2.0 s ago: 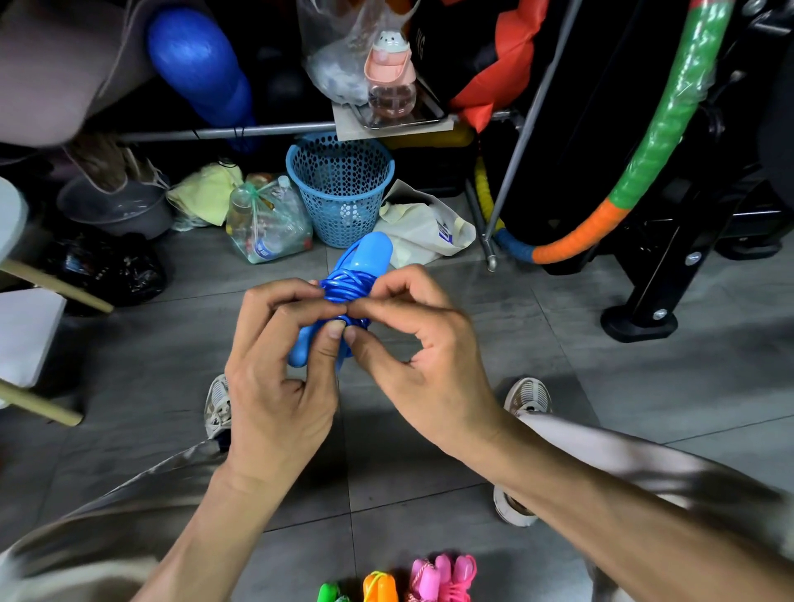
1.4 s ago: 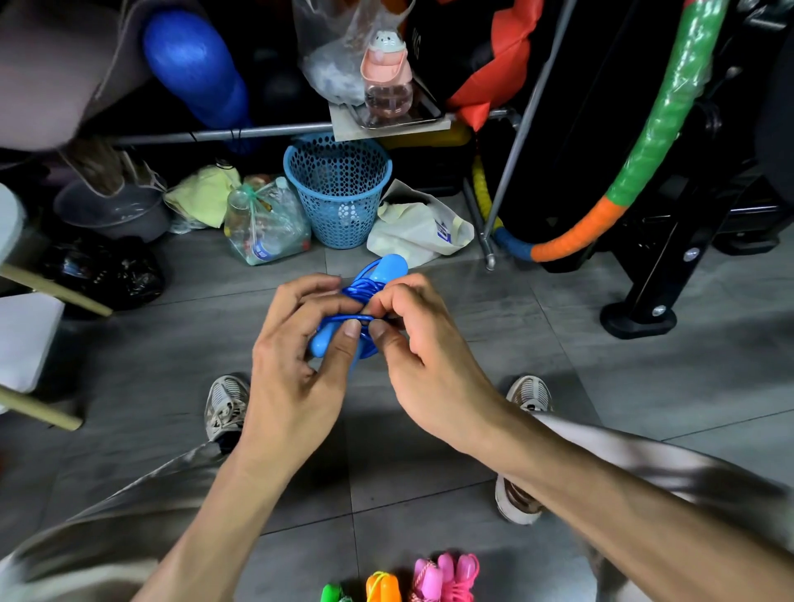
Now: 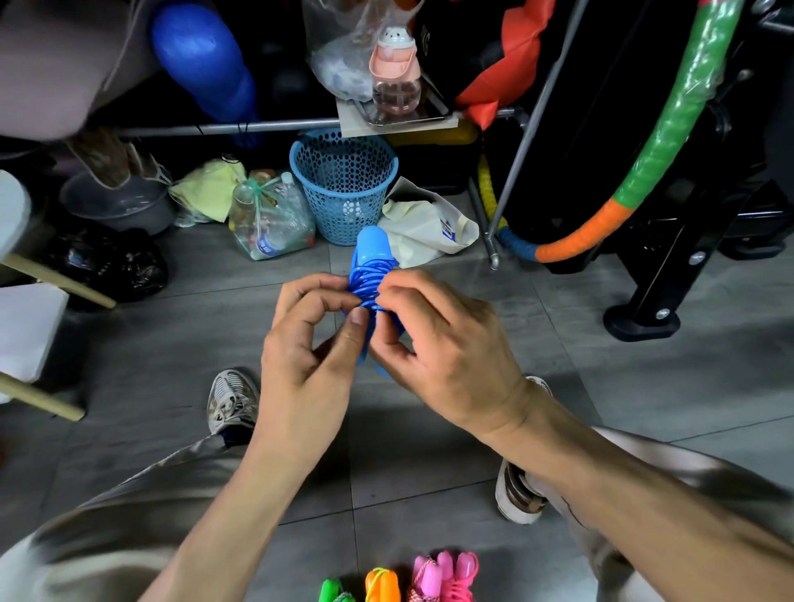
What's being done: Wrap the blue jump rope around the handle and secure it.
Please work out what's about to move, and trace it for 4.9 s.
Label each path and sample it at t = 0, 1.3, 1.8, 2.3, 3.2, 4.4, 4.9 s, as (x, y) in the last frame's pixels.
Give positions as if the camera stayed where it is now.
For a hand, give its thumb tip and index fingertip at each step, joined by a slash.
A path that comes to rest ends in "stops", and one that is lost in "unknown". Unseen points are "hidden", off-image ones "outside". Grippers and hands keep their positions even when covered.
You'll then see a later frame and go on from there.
blue jump rope: (372, 285) (408, 432) outside outside (419, 598) (404, 525) (393, 385)
bunch of green, orange and pink jump ropes: (404, 583) (404, 583) (404, 583) (403, 565) (414, 565) (391, 509) (392, 566)
left hand: (363, 312)/(365, 308) (394, 476)/(393, 408) outside/(327, 575) outside (390, 581)/(389, 575) (369, 498)/(356, 498) (409, 440)/(394, 389)
right hand: (390, 299)/(390, 300) (393, 406)/(398, 400) (401, 590)/(418, 580) (398, 588)/(461, 575) (424, 601)/(446, 573) (401, 519)/(407, 529) (394, 403)/(390, 404)

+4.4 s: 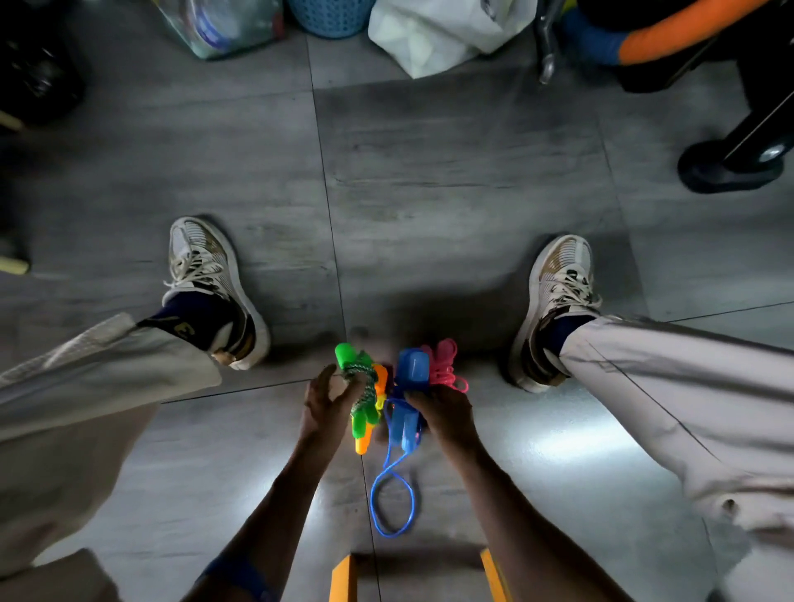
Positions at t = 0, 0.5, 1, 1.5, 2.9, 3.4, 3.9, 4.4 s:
blue jump rope: (407, 397) (398, 243) (477, 236) (454, 181) (643, 472) (407, 73) hidden (353, 258)
bunch of green, orange and pink jump ropes: (392, 389) (386, 447) stops
left hand: (367, 373)/(352, 369) (420, 328)/(400, 249) unknown
right hand: (404, 391)/(410, 401) (399, 273)/(392, 273) (414, 352)/(433, 345) (451, 189)/(486, 193) (529, 401)/(612, 321) (475, 237)/(449, 194) unknown

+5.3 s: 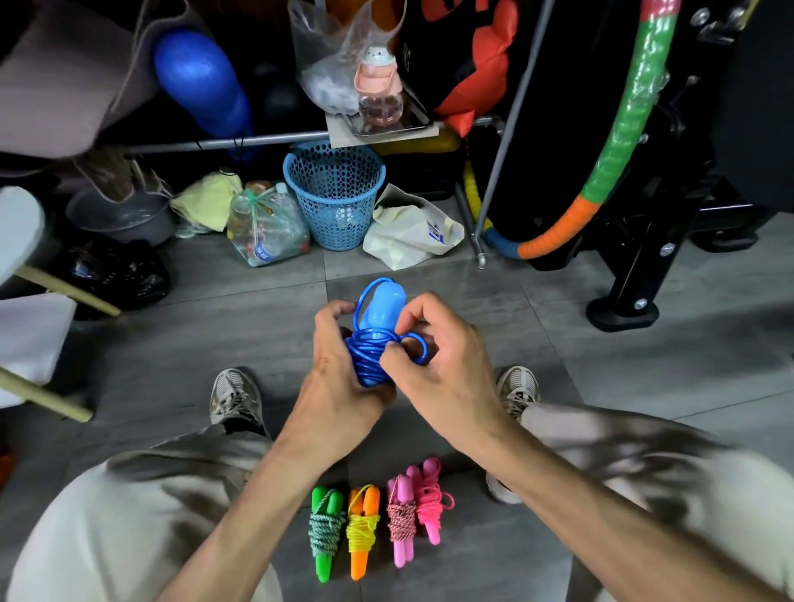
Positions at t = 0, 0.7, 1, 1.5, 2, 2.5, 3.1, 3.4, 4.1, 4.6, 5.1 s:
blue jump rope: (373, 348) (367, 350) (379, 352) (374, 376) (380, 373) (370, 344) (384, 344) (386, 345) (370, 327) (388, 328) (382, 330)
left hand: (397, 384)/(361, 311) (364, 335)/(362, 321) (358, 347)/(382, 329) (351, 366)/(376, 351) (363, 362)/(376, 347) (355, 344)/(364, 337) (374, 348)/(383, 331) (387, 348)/(383, 341) (376, 335)/(379, 329) (353, 325)/(355, 322) (321, 321)/(330, 325)
right hand: (392, 347)/(403, 333) (360, 332)/(378, 330) (385, 320)/(392, 320) (362, 362)/(355, 348) (370, 326)/(375, 329) (373, 321)/(366, 313) (396, 340)/(383, 319) (405, 338)/(398, 345) (390, 327)/(390, 330) (370, 324)/(403, 245) (357, 358)/(376, 272)

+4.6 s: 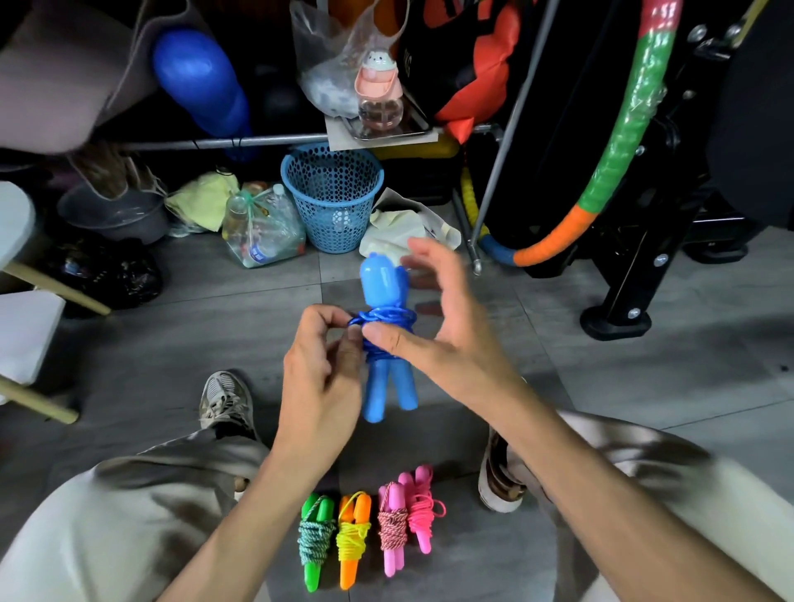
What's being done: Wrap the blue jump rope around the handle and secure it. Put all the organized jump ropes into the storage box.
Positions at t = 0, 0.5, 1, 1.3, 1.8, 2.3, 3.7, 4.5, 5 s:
blue jump rope: (387, 335) (380, 337) (382, 453) (373, 511) (370, 512) (365, 520) (360, 465) (294, 415) (235, 308)
bunch of green, orange and pink jump ropes: (371, 531) (371, 531) (371, 531) (371, 531) (368, 524) (371, 533) (386, 476) (341, 419) (301, 333)
left hand: (351, 331)/(353, 329) (318, 326)/(328, 330) (361, 447)/(366, 443) (357, 510)/(358, 505) (348, 526)/(327, 505) (356, 513)/(339, 509) (333, 474)/(342, 427) (255, 436)/(301, 405) (244, 293)/(257, 272)
right hand: (369, 331)/(403, 252) (354, 365)/(375, 278) (364, 455)/(386, 438) (351, 515)/(379, 494) (386, 497)/(424, 471) (381, 517)/(399, 499) (426, 482)/(395, 452) (351, 397)/(346, 372) (293, 274)/(308, 279)

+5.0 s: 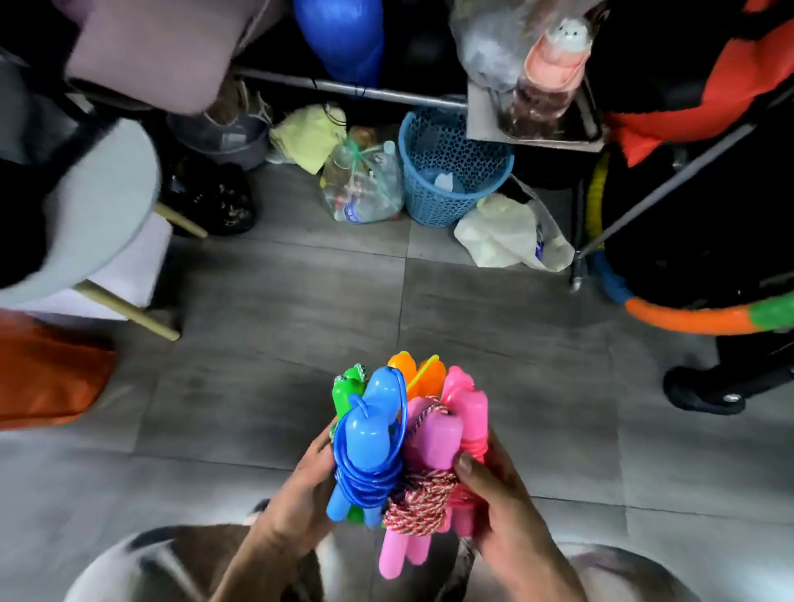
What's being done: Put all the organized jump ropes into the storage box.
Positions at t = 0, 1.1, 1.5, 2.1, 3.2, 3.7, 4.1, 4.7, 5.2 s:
blue jump rope: (368, 457) hidden hidden hidden hidden hidden hidden outside outside
bunch of green, orange and pink jump ropes: (417, 462) hidden hidden hidden hidden hidden hidden outside outside

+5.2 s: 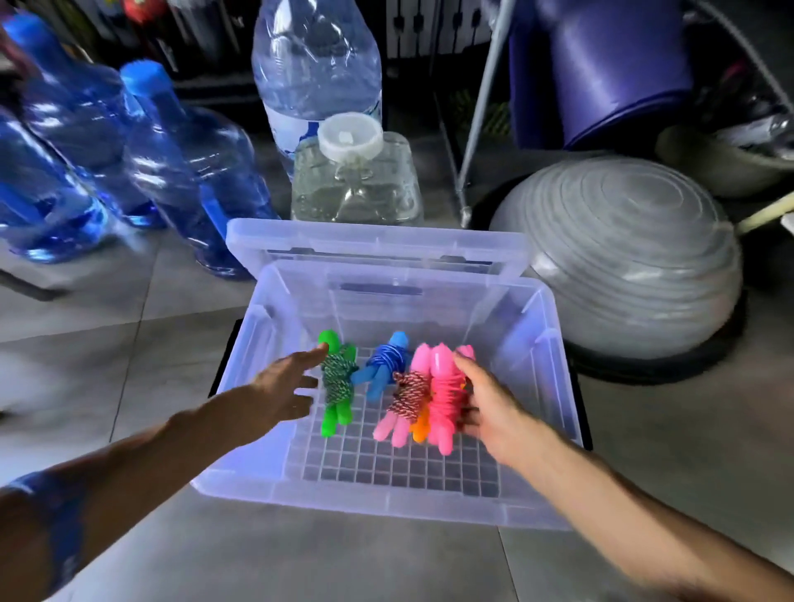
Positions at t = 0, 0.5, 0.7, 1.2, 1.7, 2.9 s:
bunch of green, orange and pink jump ropes: (407, 395) (412, 414) stops
clear plastic storage box lid: (378, 247) (368, 248) (369, 245) (431, 114) (414, 343) (402, 381)
left hand: (334, 355)/(331, 364) (356, 507)/(364, 480) (361, 528)/(373, 486) (309, 333)/(280, 328) (242, 321)/(225, 315) (249, 398)/(216, 378)
right hand: (443, 352)/(431, 372) (490, 264)/(490, 236) (493, 239)/(497, 221) outside (547, 211)/(560, 192) (541, 352)/(560, 355)

